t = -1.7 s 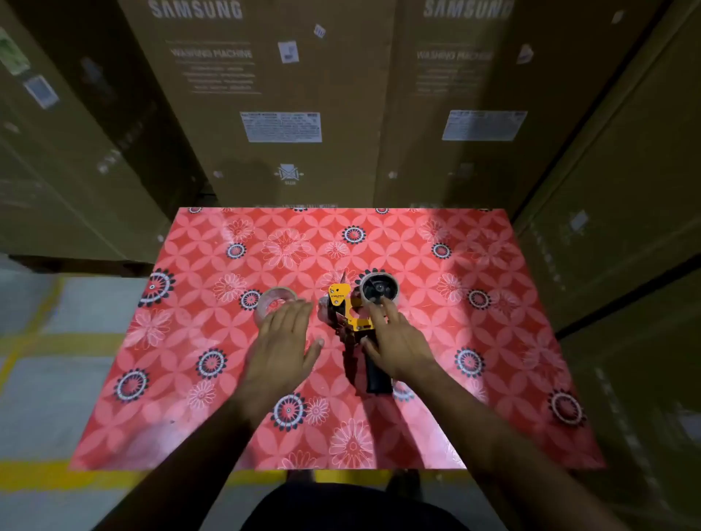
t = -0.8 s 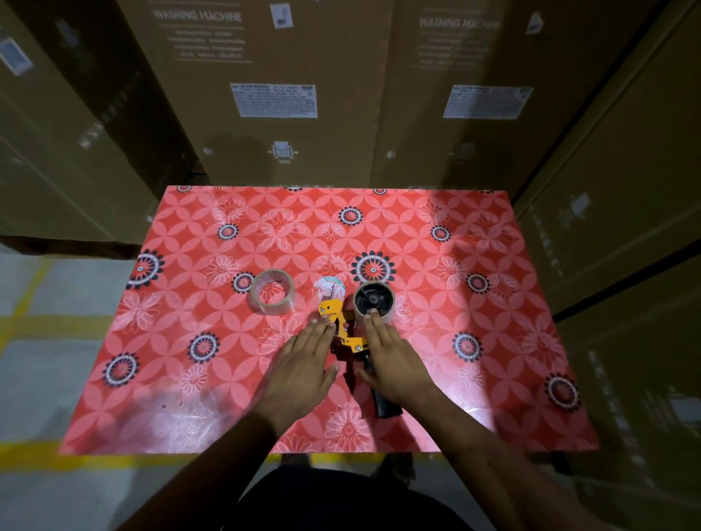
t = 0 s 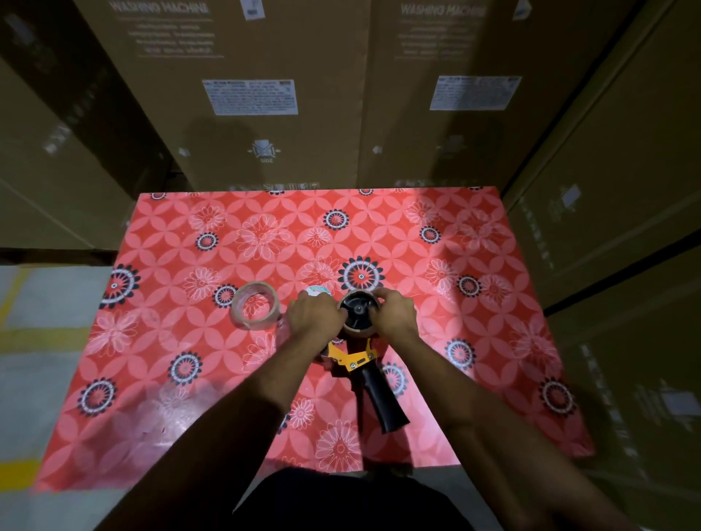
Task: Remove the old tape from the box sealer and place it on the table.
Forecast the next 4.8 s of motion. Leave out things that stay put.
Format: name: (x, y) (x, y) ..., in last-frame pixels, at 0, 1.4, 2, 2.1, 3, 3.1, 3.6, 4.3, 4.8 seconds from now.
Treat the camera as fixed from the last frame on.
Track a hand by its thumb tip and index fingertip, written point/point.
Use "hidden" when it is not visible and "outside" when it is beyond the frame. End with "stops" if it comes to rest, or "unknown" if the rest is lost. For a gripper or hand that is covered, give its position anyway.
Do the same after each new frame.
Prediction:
left hand: (342, 308)/(330, 319) (336, 265)/(338, 296) (331, 268)/(349, 312) (329, 269)/(350, 315) (332, 266)/(337, 302) (333, 266)/(338, 303) (337, 271)/(345, 310) (344, 278)/(347, 305) (342, 273)/(354, 316)
right hand: (376, 309)/(374, 292) (345, 328)/(371, 296) (340, 327)/(374, 299) (342, 329)/(372, 298) (351, 334)/(368, 292) (345, 335)/(369, 290) (347, 332)/(364, 289) (349, 332)/(375, 295) (339, 336)/(368, 296)

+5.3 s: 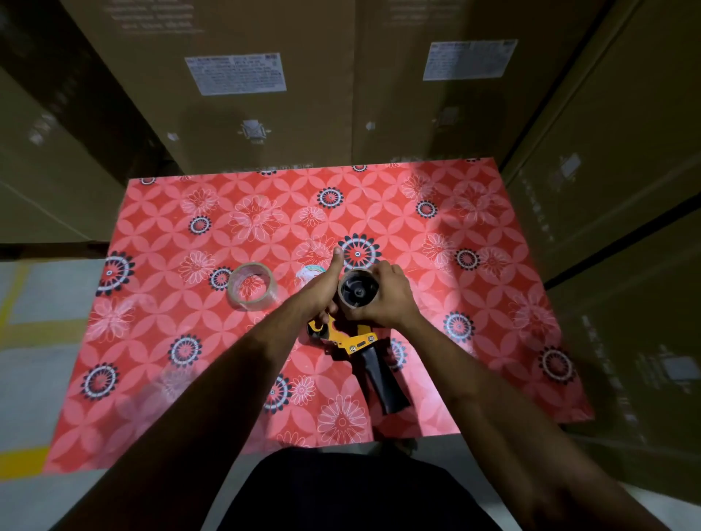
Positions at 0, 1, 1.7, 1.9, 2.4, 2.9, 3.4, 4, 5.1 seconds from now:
left hand: (340, 249)/(353, 293) (353, 312)/(339, 283) (349, 313)/(334, 277) (345, 310)/(338, 274) (346, 314)/(333, 279) (351, 320)/(336, 270) (355, 318)/(341, 270) (350, 326)/(340, 277) (339, 317)/(340, 277)
right hand: (345, 315)/(369, 276) (349, 311)/(375, 284) (349, 307)/(376, 281) (347, 307)/(374, 281) (346, 310)/(376, 282) (350, 307)/(382, 279) (352, 308)/(382, 280) (356, 311)/(384, 280) (335, 312)/(374, 281)

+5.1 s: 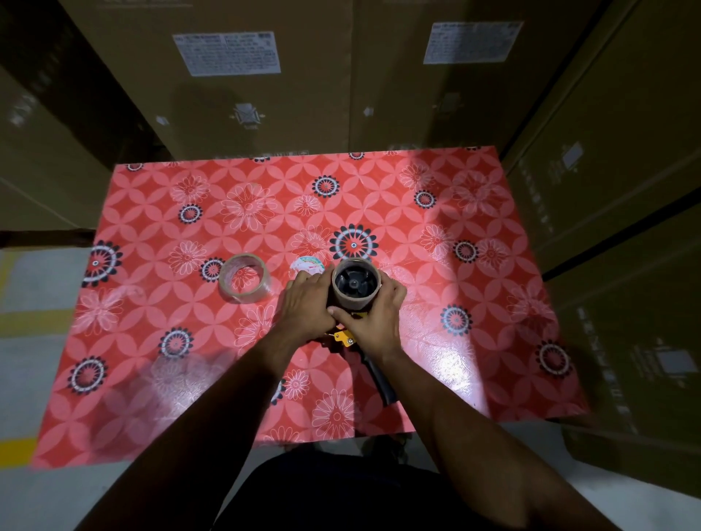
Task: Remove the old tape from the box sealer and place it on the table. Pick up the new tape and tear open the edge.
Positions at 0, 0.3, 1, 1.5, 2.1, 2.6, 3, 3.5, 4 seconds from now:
yellow and black tape dispenser gun: (344, 336) (346, 335) (347, 335) (346, 335) (346, 335) (345, 336) (351, 329) (356, 328) (332, 298)
thin brownish tape roll: (356, 284) (354, 281) (354, 280) (355, 281) (356, 280) (358, 280) (382, 273) (418, 259) (416, 263)
left hand: (335, 311)/(336, 269) (341, 321)/(337, 278) (340, 316)/(338, 272) (337, 313)/(332, 290) (343, 315)/(331, 288) (345, 314)/(331, 290) (345, 314)/(333, 278) (335, 323)/(323, 298) (310, 330)/(299, 290)
right hand: (331, 306)/(371, 273) (346, 299)/(375, 269) (331, 297)/(369, 268) (341, 304)/(369, 263) (341, 304)/(373, 262) (341, 303)/(372, 266) (361, 290)/(400, 260) (402, 269)/(444, 243) (338, 325)/(331, 289)

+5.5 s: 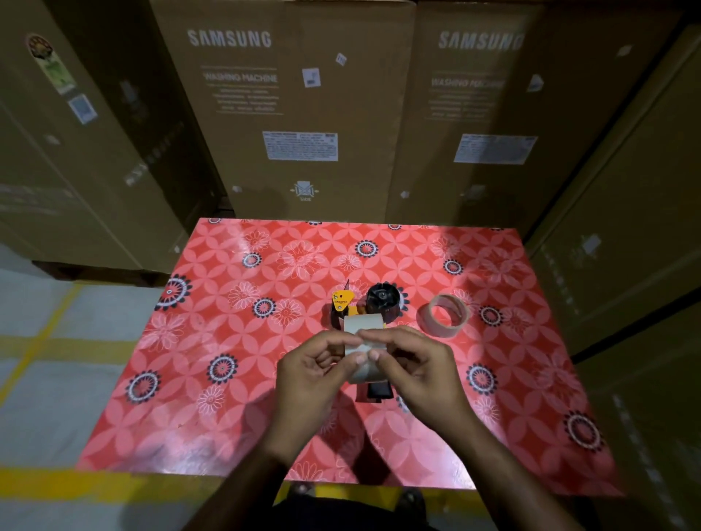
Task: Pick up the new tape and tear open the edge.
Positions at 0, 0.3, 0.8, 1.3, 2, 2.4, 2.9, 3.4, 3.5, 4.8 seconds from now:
clear tape roll: (365, 347) (371, 351) (374, 354) (376, 356) (385, 361) (382, 355) (375, 359) (372, 367) (375, 373) (386, 327)
left hand: (360, 356)/(359, 339) (363, 361)/(361, 331) (359, 360)/(359, 335) (368, 364)/(366, 327) (378, 380)/(375, 328) (377, 379)/(371, 331) (367, 358)/(363, 341) (359, 349)/(356, 354) (357, 347)/(356, 351) (323, 342)/(325, 326)
right hand: (373, 349)/(365, 330) (379, 355)/(372, 327) (377, 354)/(375, 328) (378, 355)/(378, 332) (385, 347)/(385, 339) (402, 329)/(395, 321) (372, 358)/(375, 359) (372, 364)/(369, 366) (369, 359)/(363, 364) (370, 360)/(389, 301)

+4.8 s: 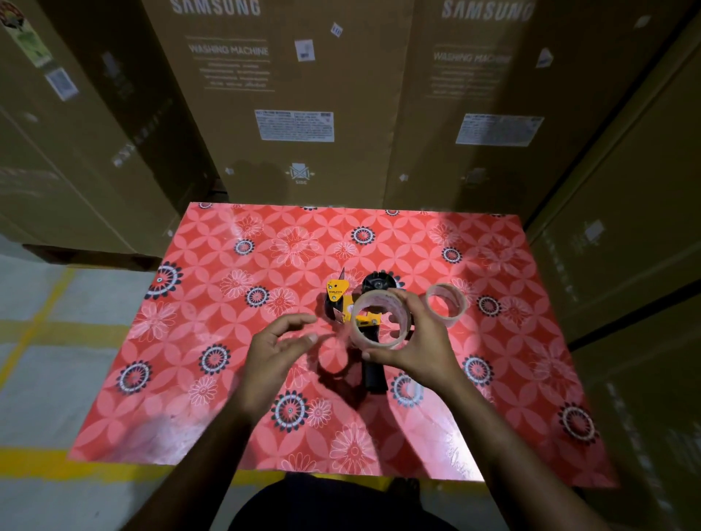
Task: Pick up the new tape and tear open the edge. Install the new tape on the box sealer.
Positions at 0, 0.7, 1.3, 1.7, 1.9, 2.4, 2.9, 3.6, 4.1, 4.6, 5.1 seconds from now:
clear tape roll: (380, 321) (374, 279) (379, 280) (380, 283) (380, 286) (377, 283) (374, 286) (377, 289) (379, 292) (382, 297) (382, 296)
left hand: (315, 337)/(317, 320) (375, 303)/(364, 260) (376, 297)/(365, 263) (375, 296)/(365, 265) (374, 301)/(366, 266) (374, 285)/(361, 255) (371, 290)/(364, 264) (337, 327)/(343, 300) (344, 317)/(341, 318) (366, 316)/(363, 310) (360, 324)/(351, 330)
right hand: (363, 356)/(384, 294) (365, 296)/(377, 262) (373, 300)/(384, 266) (374, 299)/(383, 273) (369, 304)/(386, 274) (383, 281)/(393, 251) (376, 289)/(383, 264) (353, 351)/(371, 313) (364, 359)/(380, 314) (371, 366)/(383, 321) (368, 352)/(377, 336)

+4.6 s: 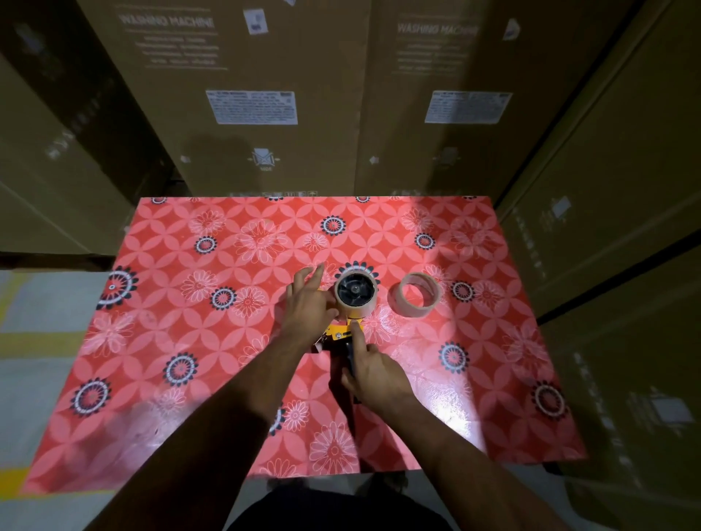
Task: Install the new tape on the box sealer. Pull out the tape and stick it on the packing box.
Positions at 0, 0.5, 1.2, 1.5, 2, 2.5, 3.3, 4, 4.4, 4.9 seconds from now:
yellow and black tape dispenser gun: (341, 330) (340, 329) (335, 330) (333, 327) (327, 327) (340, 332) (338, 335) (342, 333) (350, 332) (325, 346)
clear tape roll: (355, 292) (355, 291) (352, 292) (351, 292) (347, 292) (346, 294) (339, 297) (332, 270) (341, 268) (314, 287)
left hand: (339, 312)/(337, 306) (333, 322)/(324, 329) (274, 348)/(270, 350) (272, 348)/(269, 347) (268, 345)/(266, 345) (248, 351)/(244, 350) (239, 409)/(239, 412) (263, 321)/(297, 343) (273, 358)/(274, 329) (257, 364)/(263, 354)
right hand: (347, 364)/(357, 317) (343, 352)/(352, 332) (373, 385)/(363, 333) (346, 358)/(345, 320) (333, 360)/(338, 339) (381, 320)/(378, 327) (354, 311)/(345, 362) (349, 321)/(369, 359) (355, 324)/(373, 358) (334, 338)/(357, 369)

